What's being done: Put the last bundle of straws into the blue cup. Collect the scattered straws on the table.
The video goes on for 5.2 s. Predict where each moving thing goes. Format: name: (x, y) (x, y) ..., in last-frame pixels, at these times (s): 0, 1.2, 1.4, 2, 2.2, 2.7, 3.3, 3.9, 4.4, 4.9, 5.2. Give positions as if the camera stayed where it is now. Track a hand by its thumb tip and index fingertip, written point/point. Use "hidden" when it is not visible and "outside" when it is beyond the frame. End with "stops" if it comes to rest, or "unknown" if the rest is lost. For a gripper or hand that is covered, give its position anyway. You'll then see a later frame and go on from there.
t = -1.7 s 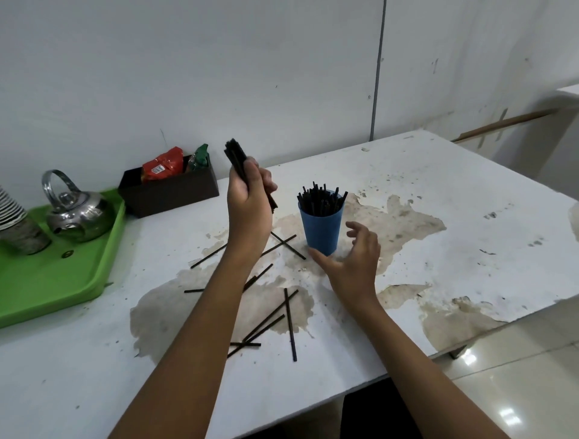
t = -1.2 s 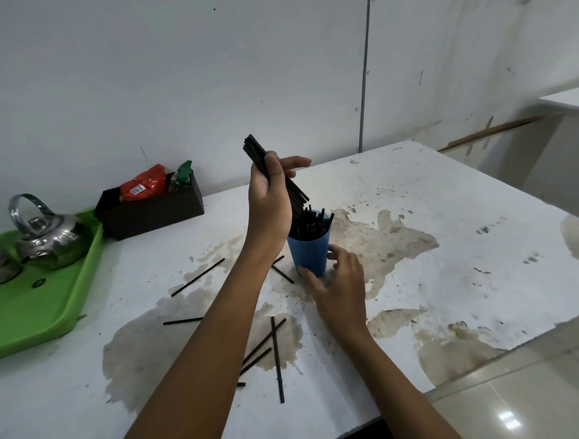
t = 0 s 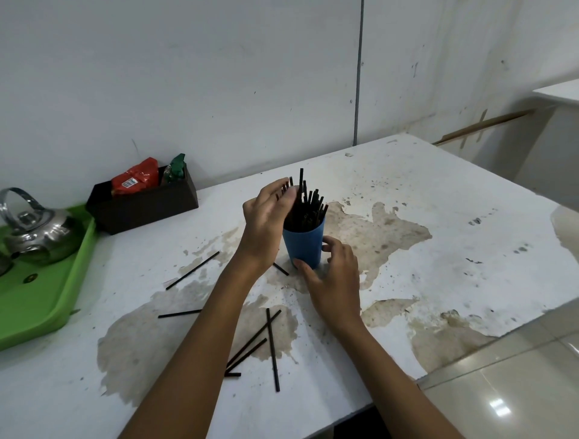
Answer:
small bunch of black straws: (255, 333) (255, 333) (255, 333) (238, 309) (238, 307) (238, 285) (229, 294) (233, 294) (236, 300) (248, 307) (258, 305)
left hand: (290, 186)/(298, 180) (241, 289)/(237, 251) (230, 343)/(227, 294) (215, 310)/(207, 279) (232, 350)/(217, 296) (219, 290)/(216, 287) (183, 283)/(184, 282) (199, 308)/(205, 304) (209, 301)/(207, 302) (237, 300)/(229, 305) (266, 306)/(242, 305)
right hand: (296, 258)/(321, 236) (294, 294)/(294, 290) (268, 332)/(269, 322) (249, 293)/(251, 291) (264, 277)/(264, 262) (265, 292)/(255, 277) (278, 277)/(258, 272) (296, 278)/(272, 269) (287, 288)/(266, 287) (265, 299)/(265, 305) (290, 295)/(284, 275)

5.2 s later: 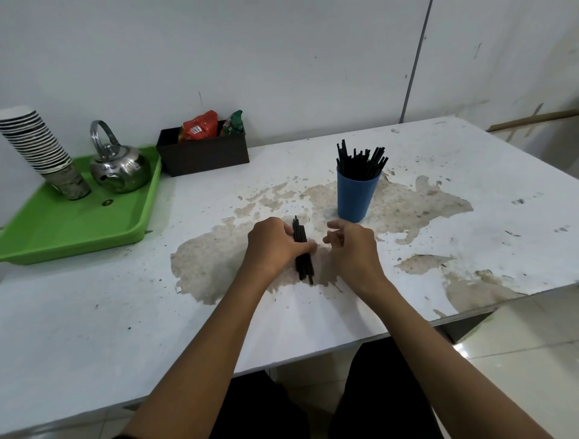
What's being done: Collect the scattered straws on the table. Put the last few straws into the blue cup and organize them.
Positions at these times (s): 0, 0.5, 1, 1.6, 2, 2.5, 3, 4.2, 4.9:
small bunch of black straws: (302, 250) (302, 248) (298, 246) (283, 230) (306, 209) (313, 215) (306, 153) (341, 132) (352, 157)
left hand: (318, 243)/(295, 242) (318, 244)/(289, 241) (306, 240)/(292, 240) (289, 228)/(285, 237) (310, 210)/(317, 210) (317, 218)/(329, 217) (311, 158)/(324, 165) (351, 130)/(363, 120) (366, 153)/(372, 146)
right hand: (339, 239)/(334, 222) (350, 233)/(342, 225) (350, 235)/(348, 223) (348, 234)/(344, 225) (341, 210)/(327, 199) (330, 211)/(311, 186) (341, 210)/(384, 182) (344, 208)/(366, 189) (345, 208)/(367, 189)

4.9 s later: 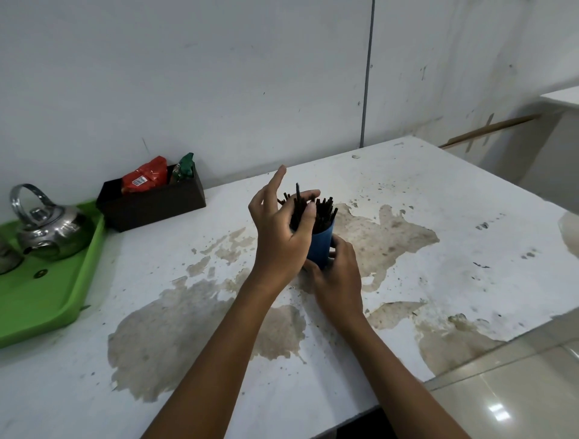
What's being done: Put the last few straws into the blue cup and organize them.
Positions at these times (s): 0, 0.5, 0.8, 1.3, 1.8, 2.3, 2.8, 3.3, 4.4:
blue plastic cup: (320, 245) (311, 245) (311, 246) (314, 247) (320, 244) (324, 254) (315, 246) (307, 245) (310, 241)
left hand: (314, 204)/(320, 194) (270, 187)/(277, 164) (275, 196)/(279, 180) (300, 187)/(292, 170) (318, 186)/(314, 164) (337, 214)/(343, 197) (304, 216)/(299, 192) (321, 248)/(287, 201) (317, 264)/(301, 240)
right hand: (303, 258)/(325, 233) (304, 258)/(320, 232) (305, 260)/(320, 232) (310, 257)/(323, 233) (311, 258)/(323, 234) (310, 257)/(322, 236) (343, 230)/(343, 205) (326, 217)/(316, 198) (294, 250)/(316, 218)

